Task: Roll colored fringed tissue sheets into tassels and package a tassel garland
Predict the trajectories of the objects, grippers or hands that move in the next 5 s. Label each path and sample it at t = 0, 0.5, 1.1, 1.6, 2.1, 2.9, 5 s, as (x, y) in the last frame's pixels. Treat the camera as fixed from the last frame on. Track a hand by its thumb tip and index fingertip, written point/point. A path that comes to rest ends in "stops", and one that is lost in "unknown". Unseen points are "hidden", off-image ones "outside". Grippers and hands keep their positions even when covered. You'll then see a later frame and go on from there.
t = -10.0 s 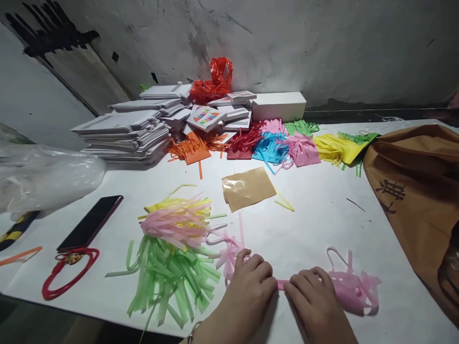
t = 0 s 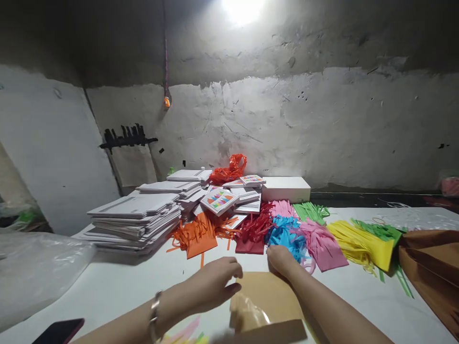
left hand: (235, 286)/(240, 283) (287, 265)/(285, 262) (292, 268)/(289, 265) stops
right hand: (264, 260)/(266, 253) (290, 260)/(293, 260) (290, 272)/(290, 267) (295, 267)/(297, 263) (293, 275)/(295, 272) (293, 261)/(296, 260) (368, 290)/(368, 294)

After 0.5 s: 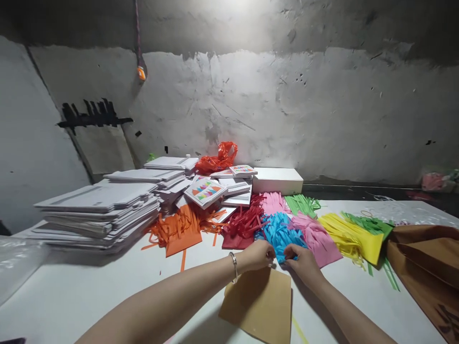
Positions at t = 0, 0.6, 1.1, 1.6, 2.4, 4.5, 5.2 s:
blue fringed tissue sheet: hidden hidden hidden hidden hidden (352, 302) (382, 337)
right hand: (280, 256)/(283, 256) (279, 268)/(280, 263) (285, 263)/(287, 258) (282, 271)/(284, 268) (283, 257)/(287, 256) (363, 292)/(361, 293) (367, 301)/(368, 316)

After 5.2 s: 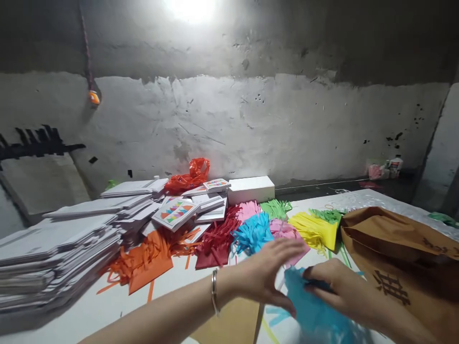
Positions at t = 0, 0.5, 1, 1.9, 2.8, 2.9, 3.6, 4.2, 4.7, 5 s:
blue fringed tissue sheet: (321, 312) outside hidden outside outside outside outside outside outside outside
right hand: (310, 285)/(312, 297) outside unknown

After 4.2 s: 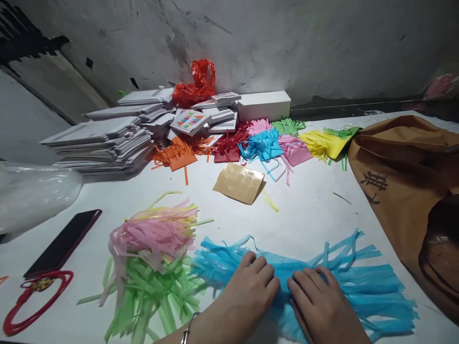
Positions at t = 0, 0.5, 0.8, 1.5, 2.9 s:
blue fringed tissue sheet: (284, 277) (283, 278) (280, 277) (282, 284) (285, 287)
left hand: (273, 291)/(271, 293) (263, 270)/(259, 282) (262, 270)/(259, 278) (268, 286)/(267, 293) (268, 286)/(270, 288)
right hand: (300, 296)/(288, 287) (302, 267)/(304, 280) (302, 271)/(293, 274) (307, 287)/(293, 293) (313, 288)/(301, 291)

